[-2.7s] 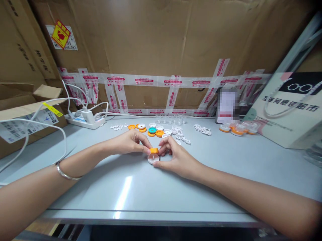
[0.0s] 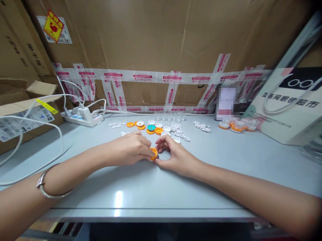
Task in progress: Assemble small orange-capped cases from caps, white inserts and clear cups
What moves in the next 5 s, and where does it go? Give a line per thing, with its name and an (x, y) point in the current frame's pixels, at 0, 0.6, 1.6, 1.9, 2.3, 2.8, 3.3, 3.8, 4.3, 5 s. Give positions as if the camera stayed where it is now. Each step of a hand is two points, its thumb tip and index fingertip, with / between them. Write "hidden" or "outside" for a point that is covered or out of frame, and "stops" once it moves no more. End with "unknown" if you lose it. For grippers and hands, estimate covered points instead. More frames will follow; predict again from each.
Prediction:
orange cap: (153, 153) (153, 153) (156, 145) (157, 138) (158, 136) (156, 137) (155, 137) (155, 143) (156, 144) (155, 141)
white round base: hidden hidden (157, 150) (159, 142) (160, 139) (159, 143) (160, 142) (159, 145) (158, 149) (160, 144)
left hand: (151, 157)/(152, 163) (148, 158)/(151, 164) (154, 150)/(159, 148) (156, 144)/(161, 140) (154, 143)/(162, 137) (157, 143)/(161, 131) (154, 143)/(161, 130) (154, 146)/(166, 141) (154, 147)/(162, 139) (155, 147)/(161, 135)
right hand: (155, 162)/(157, 146) (153, 161)/(156, 145) (156, 153)/(159, 142) (156, 146)/(164, 136) (162, 138)/(159, 135) (162, 138)/(158, 134) (161, 139)/(156, 131) (158, 145)/(156, 137) (160, 139)/(156, 141) (162, 137)/(156, 135)

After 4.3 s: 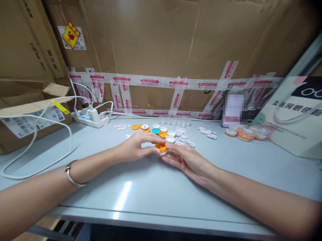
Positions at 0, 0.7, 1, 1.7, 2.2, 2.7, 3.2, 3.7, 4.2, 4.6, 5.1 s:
orange cap: (161, 148) (161, 145) (161, 145) (161, 147) (161, 144) (161, 143) (161, 144) (160, 145) (164, 143) (166, 141) (167, 147)
white round base: (164, 153) (166, 148) (166, 149) (167, 149) (165, 148) (166, 147) (166, 147) (164, 148) (164, 149) (165, 147) (167, 153)
right hand: (165, 144)/(162, 146) (168, 142)/(162, 140) (168, 141)/(163, 141) (168, 142)/(162, 142) (166, 142)/(161, 142) (167, 141)/(161, 141) (168, 141)/(161, 141) (166, 142)/(162, 143) (168, 138)/(162, 140) (170, 136)/(164, 138) (173, 153)/(167, 144)

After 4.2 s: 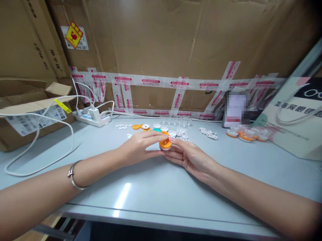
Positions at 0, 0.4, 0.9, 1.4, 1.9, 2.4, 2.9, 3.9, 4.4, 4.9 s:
orange cap: (165, 143) (167, 141) (168, 146) (169, 154) (167, 139) (167, 136) (162, 138) (161, 138) stops
white round base: (166, 149) (167, 147) (168, 153) (169, 160) (167, 144) (164, 141) (161, 144) (158, 143) stops
left hand: (163, 153)/(171, 140) (160, 148)/(168, 142) (163, 154)/(173, 145) (161, 160)/(172, 156) (161, 145)/(166, 136) (166, 141)/(164, 134) (161, 141)/(167, 138) (160, 143)/(164, 136) (161, 144)/(159, 134) (160, 143)/(157, 132)
right hand: (169, 138)/(163, 140) (171, 136)/(165, 138) (174, 152)/(169, 144) (178, 157)/(168, 154) (173, 148)/(169, 140) (171, 146)/(168, 140) (167, 142)/(167, 141) (165, 140)/(160, 134) (163, 142)/(159, 139) (161, 143)/(158, 140)

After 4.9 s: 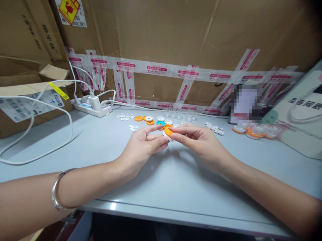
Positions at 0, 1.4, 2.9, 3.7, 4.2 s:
orange cap: (169, 132) (170, 137) (166, 143) stops
white round base: (167, 137) (167, 141) (166, 148) stops
left hand: (170, 136)/(164, 124) (169, 140)/(169, 132) (163, 136)/(159, 138) (164, 133)/(162, 136) (184, 130)/(184, 117)
right hand: (172, 136)/(167, 132) (173, 140)/(166, 136) (218, 124)/(218, 125) (220, 123)/(222, 125) (193, 122)/(191, 125)

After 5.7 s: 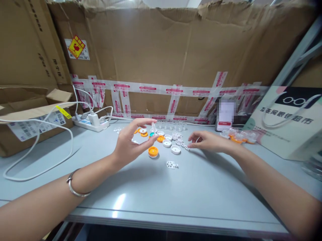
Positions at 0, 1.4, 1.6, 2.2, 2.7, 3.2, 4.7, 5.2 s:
white insert stem: (153, 129) (159, 134) (157, 138) (160, 139) stops
white lattice basket insert: (187, 147) (165, 134) (159, 137) (161, 139) stops
left hand: (156, 136)/(156, 123) (158, 142)/(161, 128) (157, 145)/(160, 132) (159, 145)/(163, 134) (158, 145)/(162, 136) (158, 146)/(159, 139) (160, 147)/(161, 136) (160, 147)/(161, 136)
right hand: (186, 145)/(189, 142) (167, 135)/(165, 131) (160, 137)/(161, 133) (162, 137)/(158, 135) (161, 138)/(155, 136) (159, 141)/(154, 139) (163, 137)/(163, 134) (163, 137)/(162, 137)

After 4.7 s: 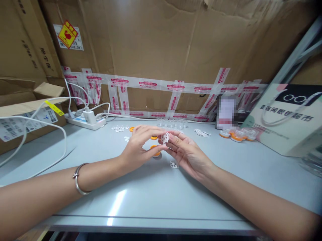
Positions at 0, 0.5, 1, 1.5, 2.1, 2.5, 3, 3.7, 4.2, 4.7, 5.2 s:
white insert stem: (165, 140) (165, 140) (165, 142) (162, 138) (157, 130) (163, 138) (164, 139) (163, 140) (162, 142) (169, 134) (163, 137)
white lattice basket insert: (166, 139) (165, 139) (165, 141) (162, 137) (156, 129) (162, 137) (163, 139) (162, 139) (165, 137) (169, 135) (164, 138)
white lattice basket insert: hidden hidden hidden hidden (185, 143) (166, 139) (167, 137) (164, 139) (163, 141) (170, 133) (165, 136)
left hand: (166, 147)/(168, 135) (166, 147)/(167, 135) (168, 149)/(167, 137) (165, 146)/(165, 131) (159, 138)/(160, 121) (165, 146)/(164, 132) (166, 148)/(167, 134) (164, 144)/(169, 135) (165, 145)/(169, 137) (165, 153)/(166, 135) (160, 159)/(158, 149)
right hand: (170, 135)/(169, 132) (170, 135)/(168, 135) (166, 139)/(170, 139) (168, 135)/(164, 135) (185, 144)/(186, 145) (170, 136)/(169, 136) (168, 135)/(169, 134) (167, 135)/(163, 136) (162, 141)/(159, 138) (170, 133)/(168, 133) (163, 138)/(163, 134)

